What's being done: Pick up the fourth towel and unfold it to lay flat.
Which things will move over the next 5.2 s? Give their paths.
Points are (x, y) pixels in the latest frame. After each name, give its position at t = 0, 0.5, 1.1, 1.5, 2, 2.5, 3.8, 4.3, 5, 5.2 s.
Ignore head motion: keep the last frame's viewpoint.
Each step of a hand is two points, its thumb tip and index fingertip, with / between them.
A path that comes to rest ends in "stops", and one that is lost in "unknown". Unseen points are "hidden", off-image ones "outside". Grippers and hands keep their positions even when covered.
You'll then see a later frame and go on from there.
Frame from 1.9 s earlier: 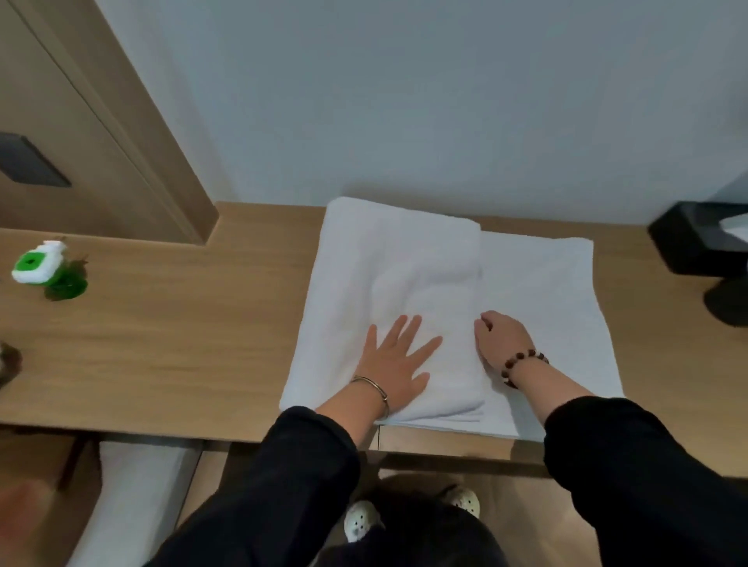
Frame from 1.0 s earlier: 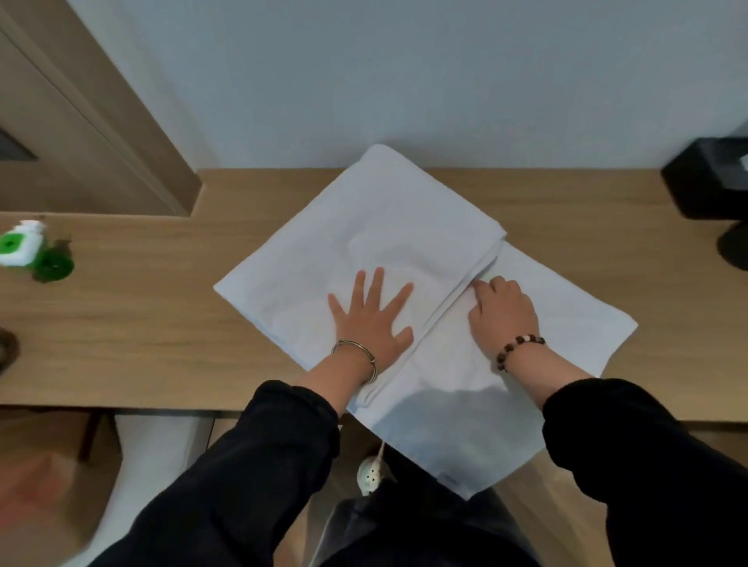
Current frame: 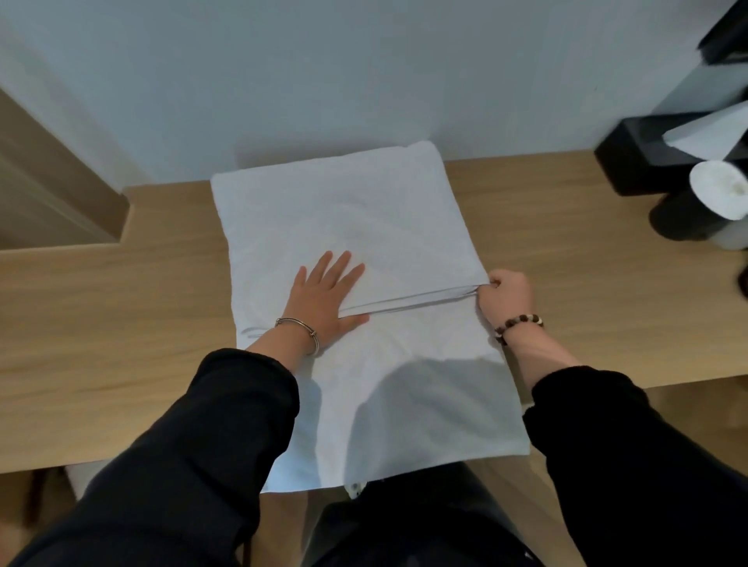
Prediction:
left hand: (365, 312)/(358, 262) (366, 312)/(358, 261) (363, 304)/(360, 262) (320, 313)/(324, 310) (319, 331)/(321, 330) (303, 330)/(305, 332) (296, 332)/(296, 330) stops
right hand: (490, 292)/(487, 301) (497, 292)/(483, 286) (431, 297)/(421, 301) (428, 293)/(416, 295) (448, 318)/(439, 313) (439, 314)/(445, 297) (453, 287)/(454, 289) (446, 296)/(451, 305) (475, 285)/(477, 299) (469, 291)/(469, 287)

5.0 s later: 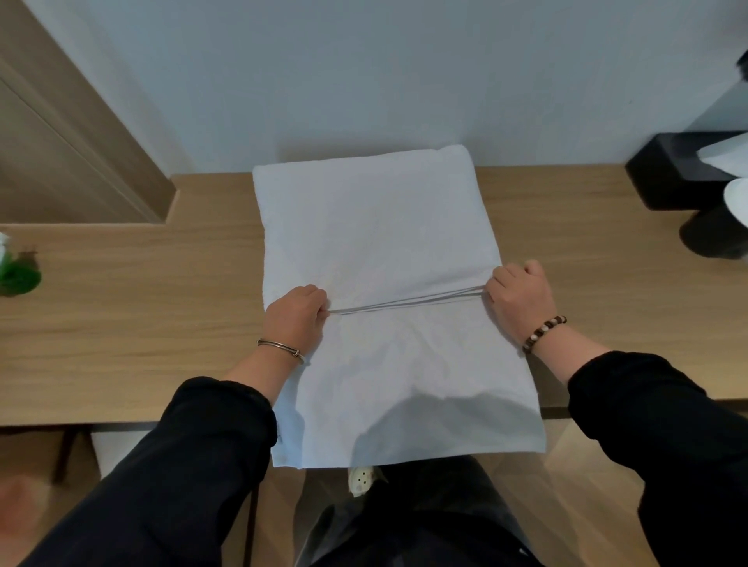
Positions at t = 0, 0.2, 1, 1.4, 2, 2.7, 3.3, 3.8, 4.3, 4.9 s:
left hand: (316, 315)/(319, 314) (317, 318)/(318, 316) (296, 316)/(293, 324) (301, 302)/(266, 293) (297, 304)/(270, 294) (292, 308)/(277, 307) (282, 302)/(275, 317) (291, 290)/(284, 304) (299, 272)/(294, 283) (278, 279)/(281, 270)
right hand: (499, 285)/(501, 298) (493, 290)/(493, 285) (486, 300)/(488, 304) (475, 282)/(497, 280) (466, 273)/(493, 279) (491, 267)/(480, 267) (473, 260)/(464, 268) (485, 255)/(470, 257) (481, 257)/(483, 261) (520, 241)/(510, 228)

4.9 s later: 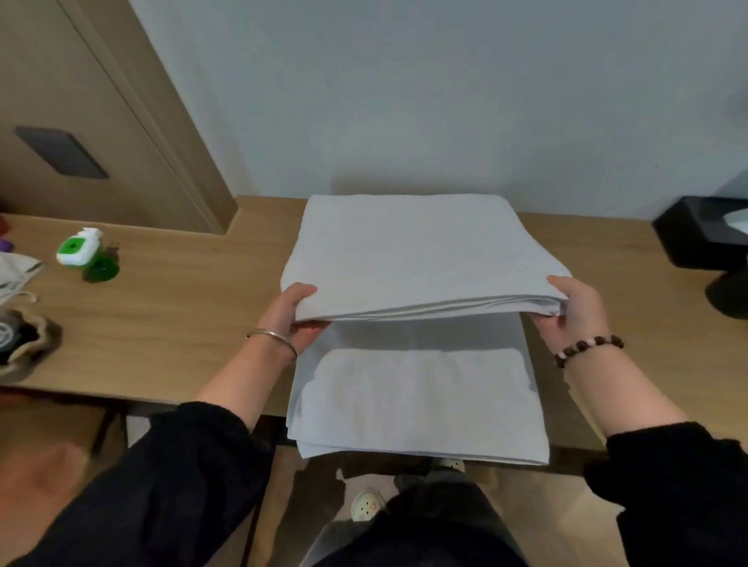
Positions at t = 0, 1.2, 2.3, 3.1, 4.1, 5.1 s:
white towel: (418, 313) (414, 296) (412, 304) (367, 308) stops
left hand: (320, 292)/(324, 284) (321, 370)/(319, 357) (325, 359)/(308, 303) (339, 315)/(335, 296) (425, 342)/(428, 301) (421, 345)/(424, 311)
right hand: (540, 281)/(531, 268) (522, 365)/(521, 366) (497, 344)/(504, 304) (419, 369)/(414, 374) (483, 256)/(484, 264) (482, 259)/(495, 261)

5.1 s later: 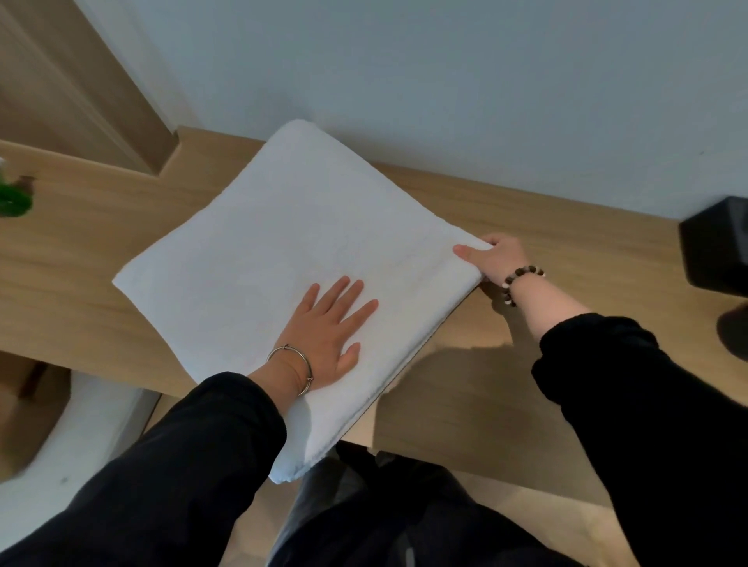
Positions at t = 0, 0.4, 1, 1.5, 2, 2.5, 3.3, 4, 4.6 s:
white towel: (300, 284) (305, 281) (340, 263) (350, 264) (381, 282) (390, 288) (359, 303) (353, 306) (359, 301)
left hand: (354, 342)/(368, 301) (360, 330)/(373, 286) (392, 308)/(397, 269) (386, 316)/(393, 277) (415, 348)/(413, 298) (285, 341)/(281, 302) (248, 364)/(254, 361) (263, 372)/(263, 379) (259, 376)/(255, 382)
right hand: (452, 245)/(471, 248) (454, 259)/(469, 259) (453, 252)/(459, 252) (436, 313)/(439, 278) (491, 313)/(494, 273) (385, 319)/(394, 277) (283, 386)/(272, 347) (300, 362)/(299, 329) (324, 394)/(274, 357)

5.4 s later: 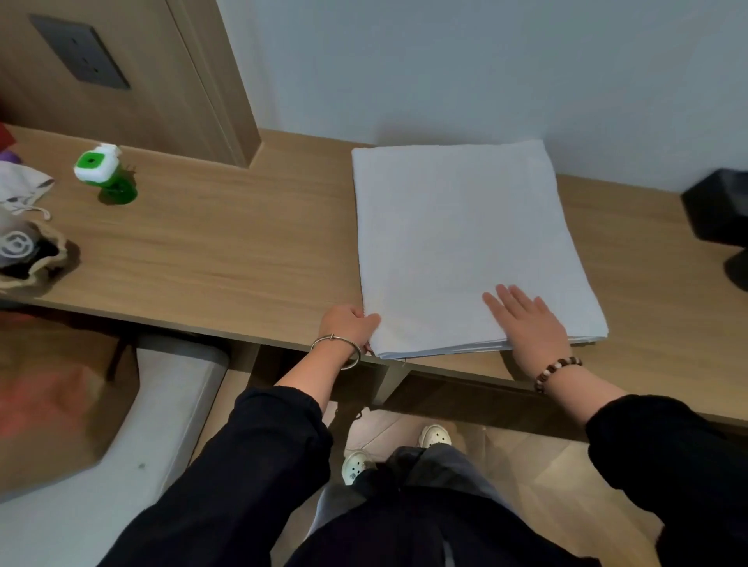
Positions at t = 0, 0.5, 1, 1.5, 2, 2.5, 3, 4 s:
white towel: (467, 248) (490, 266) (487, 258) (490, 255) (476, 259) (460, 262) (454, 271) (454, 260)
left hand: (375, 316)/(366, 325) (431, 348)/(420, 364) (371, 192)/(374, 209) (356, 189)/(342, 189) (422, 204)/(413, 173) (429, 203)/(425, 171) (427, 200)/(423, 167) (424, 192)/(422, 161)
right hand: (521, 331)/(489, 285) (447, 245)/(449, 221) (416, 227)/(424, 197) (412, 221)/(417, 195) (473, 180)/(479, 159) (446, 200)/(443, 173) (532, 170)/(530, 189) (478, 225)/(479, 202)

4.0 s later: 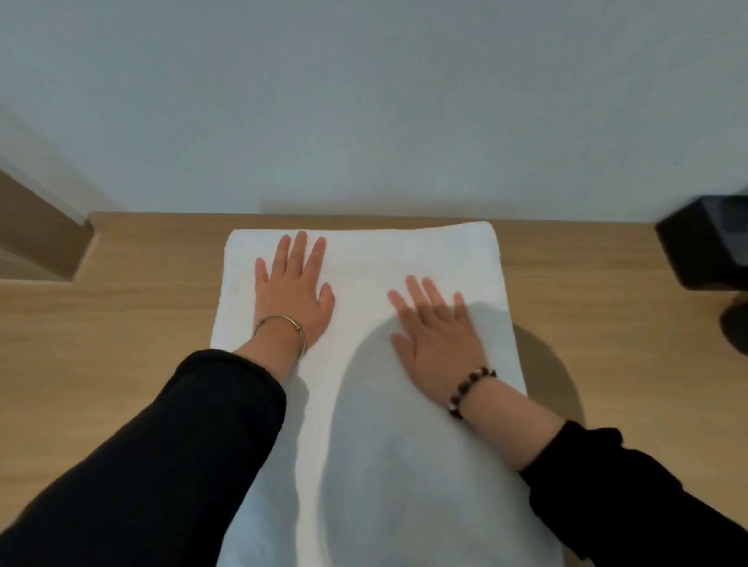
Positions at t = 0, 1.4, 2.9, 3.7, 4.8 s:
white towel: (368, 386) (368, 386) (368, 386) (368, 386) (360, 326)
left hand: (323, 282)/(315, 237) (387, 477)/(377, 416) (294, 474)/(291, 417) (322, 278)/(324, 232) (271, 196)/(272, 177)
right hand: (398, 328)/(398, 287) (451, 478)/(445, 423) (346, 476)/(350, 417) (433, 282)/(432, 232) (431, 191)/(419, 165)

